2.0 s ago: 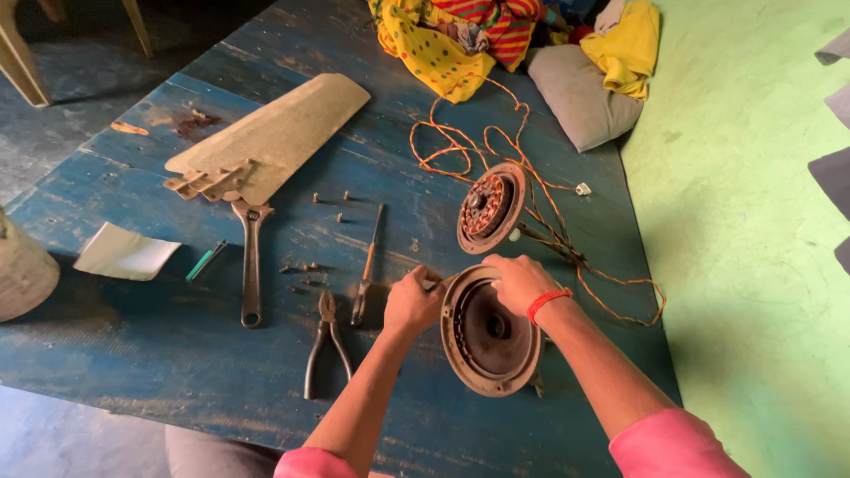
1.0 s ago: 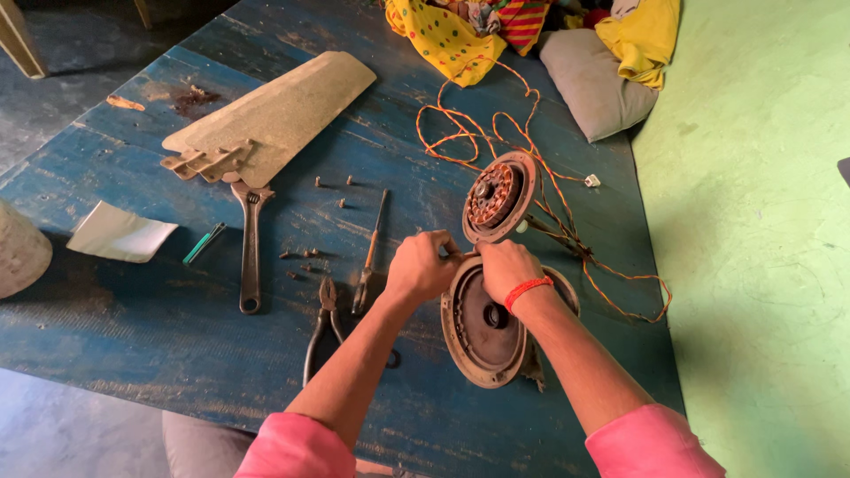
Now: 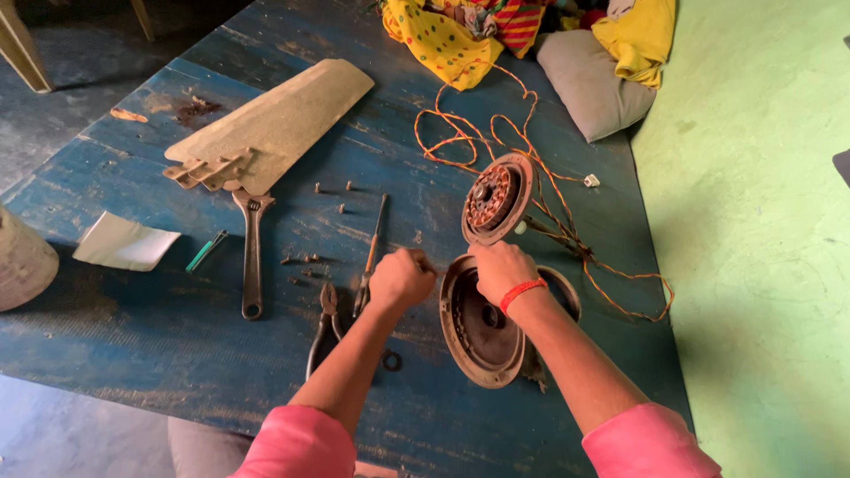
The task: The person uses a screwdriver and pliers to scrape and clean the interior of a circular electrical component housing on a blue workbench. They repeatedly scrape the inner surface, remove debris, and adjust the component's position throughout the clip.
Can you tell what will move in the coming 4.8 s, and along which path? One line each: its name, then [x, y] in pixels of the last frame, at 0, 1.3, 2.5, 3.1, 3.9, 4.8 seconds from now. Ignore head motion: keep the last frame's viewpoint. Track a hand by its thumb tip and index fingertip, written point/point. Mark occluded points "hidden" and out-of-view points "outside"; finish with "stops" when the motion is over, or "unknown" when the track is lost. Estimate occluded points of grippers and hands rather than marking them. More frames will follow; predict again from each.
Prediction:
small green and yellow screwdriver: [424, 264] [419, 279] [424, 272] [426, 280] [429, 306] [421, 324]
left hand: [435, 266]/[435, 267] [432, 281]/[427, 280] [442, 269]/[434, 268] [445, 279]/[436, 281] [427, 317]/[421, 305] [363, 284]/[374, 289]

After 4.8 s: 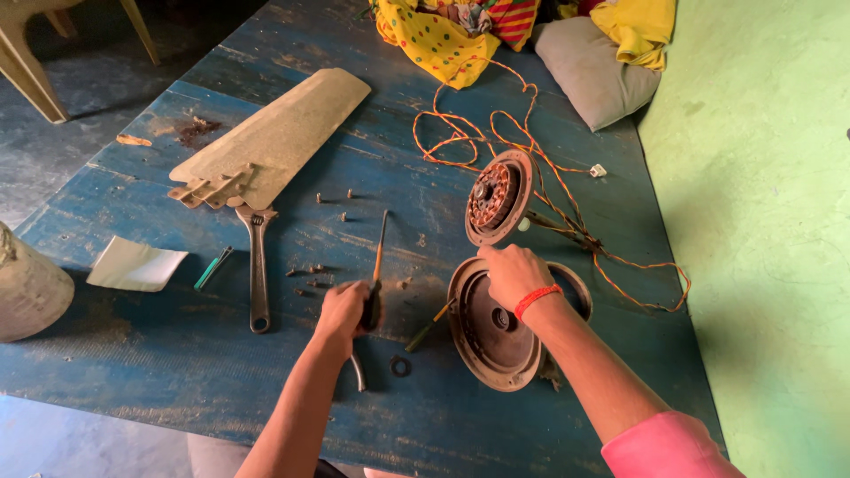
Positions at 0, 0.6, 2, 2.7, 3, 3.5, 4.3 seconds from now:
long screwdriver with orange-brown shaft: [376, 275] [403, 327] [409, 329] [407, 332] [410, 327] [401, 315] [396, 312]
left hand: [365, 289]/[376, 294] [388, 349]/[382, 347] [386, 351]/[391, 350] [385, 354]/[389, 351] [387, 345]/[392, 345] [376, 332]/[377, 332] [366, 323]/[373, 327]

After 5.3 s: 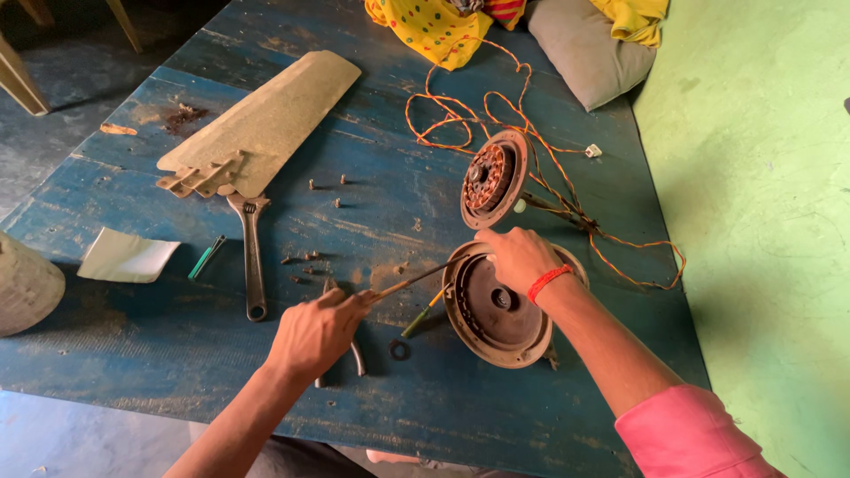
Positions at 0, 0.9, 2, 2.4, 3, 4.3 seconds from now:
round metal fan motor cover: [497, 304] [496, 301] [496, 304] [497, 302] [502, 300] [508, 286]
left hand: [362, 308]/[366, 293] [346, 309]/[369, 282] [375, 298]/[384, 281] [367, 292]/[376, 277] [354, 302]/[358, 294] [362, 307]/[392, 279]
right hand: [492, 258]/[479, 235] [498, 258]/[480, 236] [488, 257]/[476, 237] [490, 259]/[484, 238] [498, 257]/[488, 231] [507, 243]/[488, 220]

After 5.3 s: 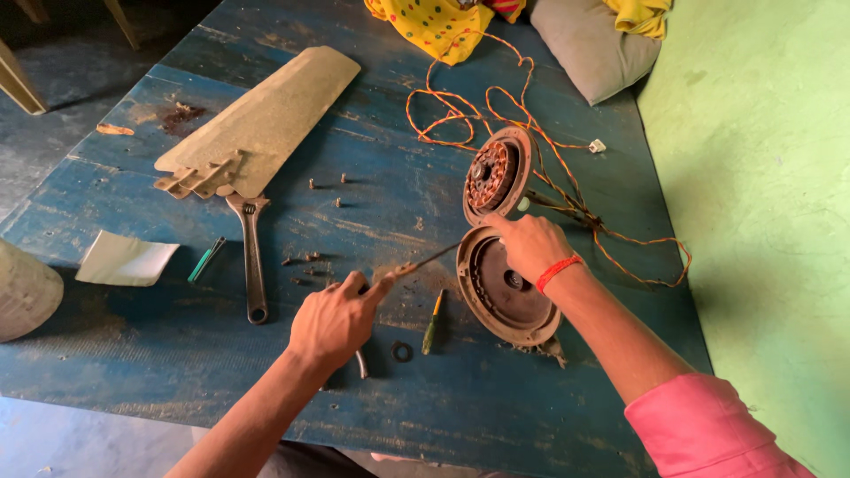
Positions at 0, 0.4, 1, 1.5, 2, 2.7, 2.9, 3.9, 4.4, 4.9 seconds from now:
left hand: [363, 297]/[389, 268] [365, 297]/[389, 284] [371, 292]/[393, 264] [369, 291]/[389, 277] [369, 287]/[388, 279] [377, 289]/[390, 275] [379, 292]/[392, 283] [364, 286]/[376, 280] [361, 292]/[380, 283] [359, 290]/[381, 273]

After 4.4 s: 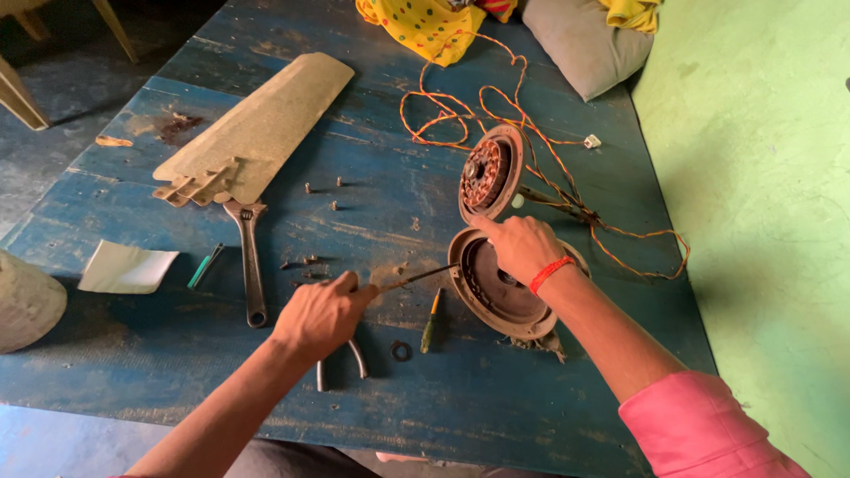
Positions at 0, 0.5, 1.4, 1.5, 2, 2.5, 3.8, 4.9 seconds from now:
long screwdriver with orange-brown shaft: [384, 288] [383, 283] [389, 285] [388, 285] [394, 284] [395, 280] [396, 290] [402, 293]
left hand: [355, 293]/[375, 284] [354, 291]/[375, 274] [368, 298]/[376, 281] [360, 297]/[378, 276] [365, 295]/[393, 278] [367, 296]/[395, 278] [358, 313]/[389, 284] [376, 316]/[396, 292]
right hand: [505, 238]/[476, 217] [510, 238]/[481, 218] [499, 240]/[483, 218] [497, 240]/[483, 218] [519, 248]/[481, 220] stops

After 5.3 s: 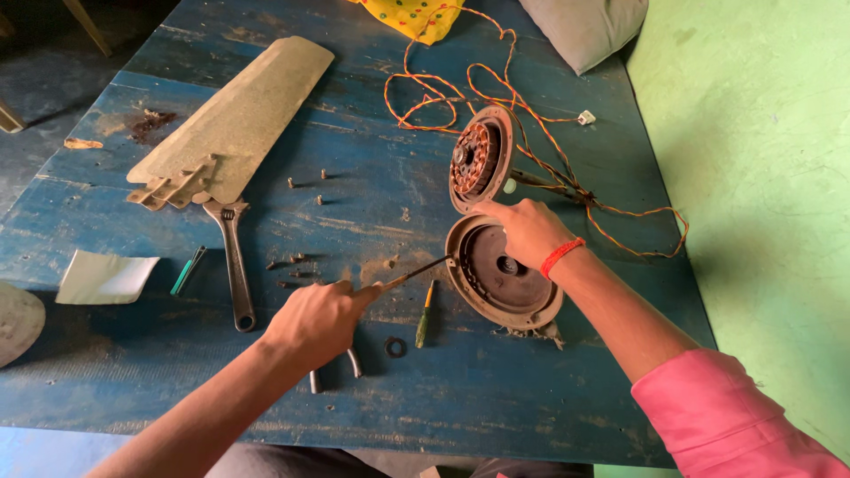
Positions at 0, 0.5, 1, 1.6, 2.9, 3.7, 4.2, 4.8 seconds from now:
left hand: [346, 308]/[377, 282] [358, 298]/[375, 276] [345, 297]/[374, 274] [368, 311]/[374, 303] [356, 302]/[370, 283] [369, 304]/[376, 287] [367, 314]/[386, 281] [383, 299]/[390, 293]

